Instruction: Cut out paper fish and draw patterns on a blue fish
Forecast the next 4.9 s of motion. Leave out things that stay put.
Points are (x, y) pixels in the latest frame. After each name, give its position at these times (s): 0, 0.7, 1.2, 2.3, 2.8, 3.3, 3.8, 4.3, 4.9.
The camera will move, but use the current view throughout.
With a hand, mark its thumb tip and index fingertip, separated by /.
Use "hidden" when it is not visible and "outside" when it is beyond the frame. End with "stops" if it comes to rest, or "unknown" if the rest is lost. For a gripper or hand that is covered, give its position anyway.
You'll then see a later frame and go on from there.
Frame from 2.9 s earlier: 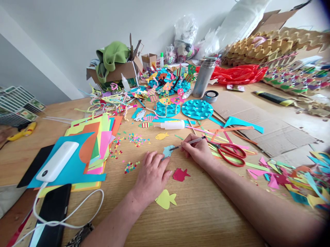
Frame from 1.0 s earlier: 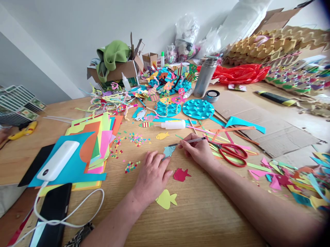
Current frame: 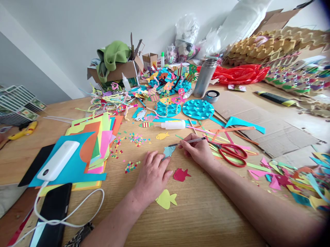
black pen: (188, 141) (188, 142) (188, 142) (188, 143) (189, 143) (189, 144) (190, 144) (187, 139) (176, 130)
light blue paper fish: (169, 152) (169, 152) (169, 152) hidden (168, 151) (168, 151) (169, 151) (169, 151) (161, 143)
right hand: (179, 140)/(183, 145) (179, 142)/(183, 146) (179, 142)/(183, 146) (180, 144)/(183, 147) (179, 145)/(183, 147) (180, 146)/(184, 149) (180, 144)/(185, 148) (179, 136)/(184, 141) (168, 132)/(172, 134)

